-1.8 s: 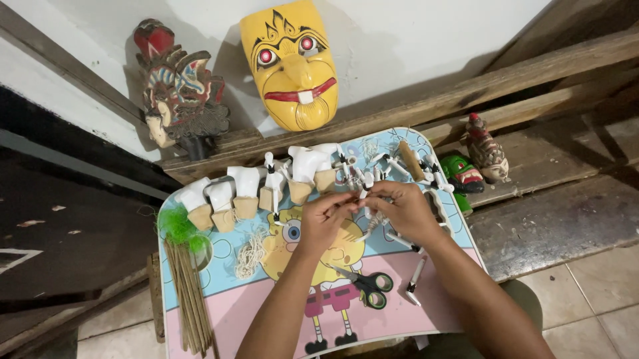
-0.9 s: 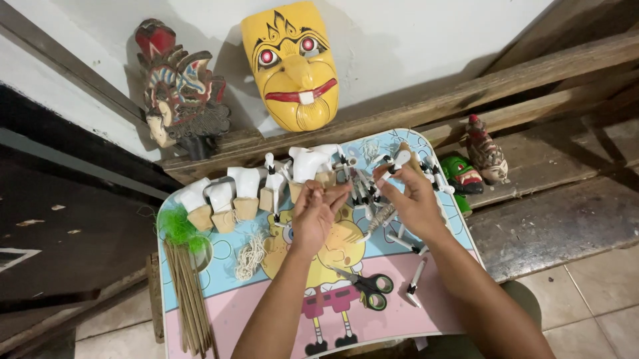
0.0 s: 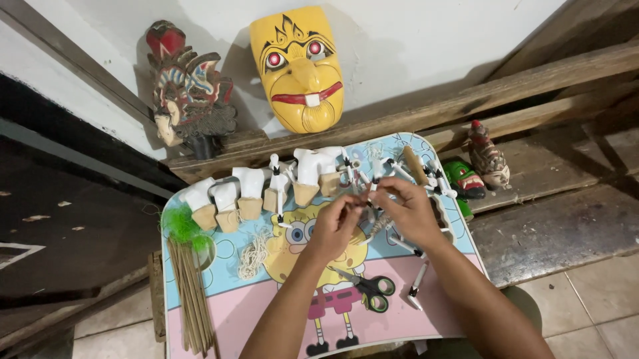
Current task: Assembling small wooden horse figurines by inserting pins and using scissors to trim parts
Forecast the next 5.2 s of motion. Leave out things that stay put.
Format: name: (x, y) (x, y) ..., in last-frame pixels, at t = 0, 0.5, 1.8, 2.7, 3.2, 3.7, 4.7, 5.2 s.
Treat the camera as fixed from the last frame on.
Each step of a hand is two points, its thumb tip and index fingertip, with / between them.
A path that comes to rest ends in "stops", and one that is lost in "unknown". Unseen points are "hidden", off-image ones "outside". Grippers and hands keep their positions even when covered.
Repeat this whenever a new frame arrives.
white and black jointed wooden figurine limb with string: (373, 189) (365, 192) (390, 178) (369, 197) (350, 198) (355, 205) (349, 212) (357, 210)
left hand: (361, 210)/(362, 210) (359, 209)/(342, 232) (345, 203)/(334, 227) (367, 216)/(365, 192) (347, 199)/(351, 200) (351, 199)/(351, 196) (345, 201)/(345, 200) (352, 204)/(351, 205)
right hand: (371, 195)/(371, 189) (364, 201)/(366, 199) (379, 188)/(373, 184) (369, 204)/(367, 195) (362, 213)/(358, 191) (363, 212)/(361, 198) (368, 207)/(362, 201) (374, 206)/(369, 198)

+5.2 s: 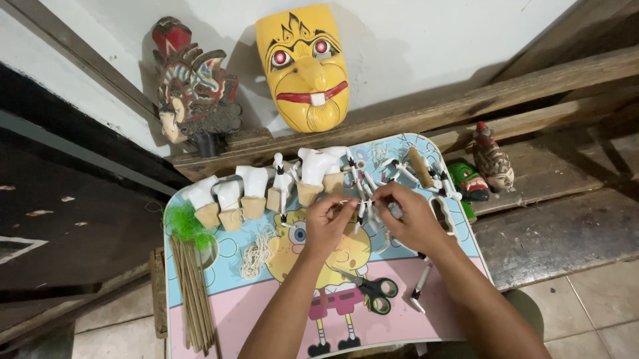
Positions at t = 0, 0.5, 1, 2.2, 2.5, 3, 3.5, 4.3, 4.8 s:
white and black jointed wooden figurine limb with string: (361, 210) (357, 213) (358, 213) (367, 196) (366, 199) (365, 211) (363, 207) (367, 204) (367, 194)
right hand: (378, 206)/(373, 199) (375, 215)/(373, 200) (372, 211)/(363, 199) (376, 206)/(376, 204) (377, 205)/(373, 206) (375, 210)/(374, 205) (372, 205)/(371, 203) (364, 216)/(372, 217) (369, 214)/(370, 201)

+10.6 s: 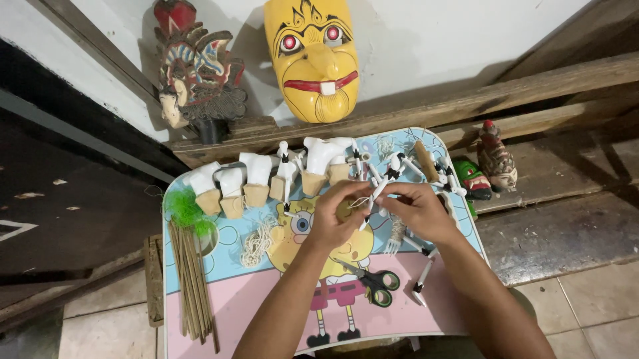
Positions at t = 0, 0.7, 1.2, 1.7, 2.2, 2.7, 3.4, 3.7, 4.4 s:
white and black jointed wooden figurine limb with string: (377, 191) (379, 193) (384, 189) (396, 178) (389, 178) (370, 192) (370, 204) (371, 205) (379, 198)
left hand: (372, 206)/(369, 181) (366, 199)/(366, 201) (367, 198)/(368, 203) (366, 201)/(368, 197) (363, 192)/(365, 191) (366, 196)/(367, 195) (367, 193)/(370, 189) (370, 194)/(374, 182) (322, 185)/(324, 185)
right hand: (376, 196)/(370, 196) (377, 204)/(379, 204) (374, 209)/(378, 202) (386, 190)/(389, 182) (382, 190)/(380, 175) (383, 193)/(395, 189) (376, 192)/(375, 186) (375, 193)/(373, 188) (383, 186)/(383, 182)

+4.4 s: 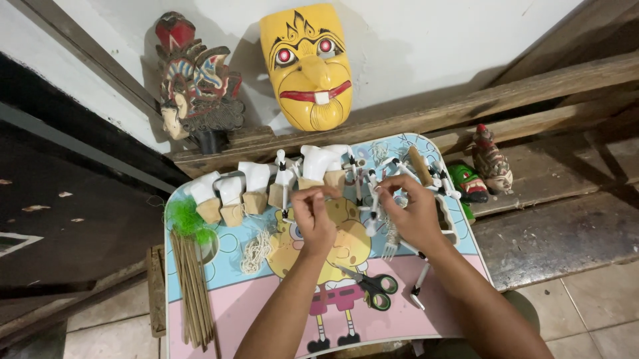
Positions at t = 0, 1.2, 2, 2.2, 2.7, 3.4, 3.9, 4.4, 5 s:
white and black jointed wooden figurine limb with string: (375, 203) (365, 228) (360, 229) (360, 228) (364, 223) (364, 214) (354, 217) (366, 189) (370, 195)
left hand: (319, 192)/(321, 192) (371, 211)/(365, 204) (362, 211)/(363, 208) (362, 210)/(364, 206) (365, 209)/(366, 208) (363, 202)/(366, 203) (361, 201)/(359, 199) (366, 204)/(364, 202) (366, 201)/(364, 197)
right hand: (379, 192)/(378, 188) (376, 203)/(374, 198) (374, 201)/(370, 197) (378, 197)/(371, 197) (375, 193)/(375, 192) (367, 207)/(364, 211) (367, 209)/(364, 210) (370, 199)/(367, 198) (371, 198)/(371, 193)

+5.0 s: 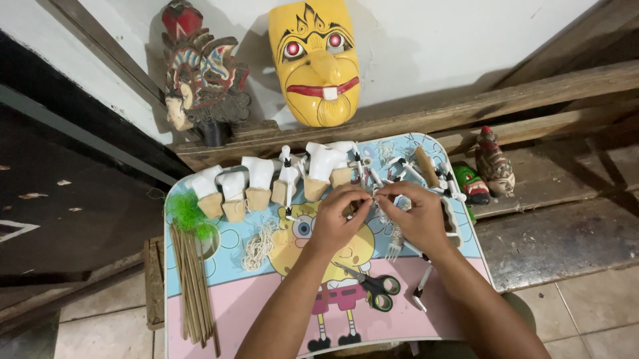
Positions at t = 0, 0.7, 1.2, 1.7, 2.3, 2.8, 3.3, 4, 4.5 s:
right hand: (377, 198)/(378, 193) (377, 200)/(374, 197) (376, 198)/(377, 189) (376, 194)/(378, 185) (376, 198)/(376, 185) (381, 196)/(381, 190) (380, 199)/(393, 183) (374, 199)/(373, 204) (372, 199)/(373, 200)

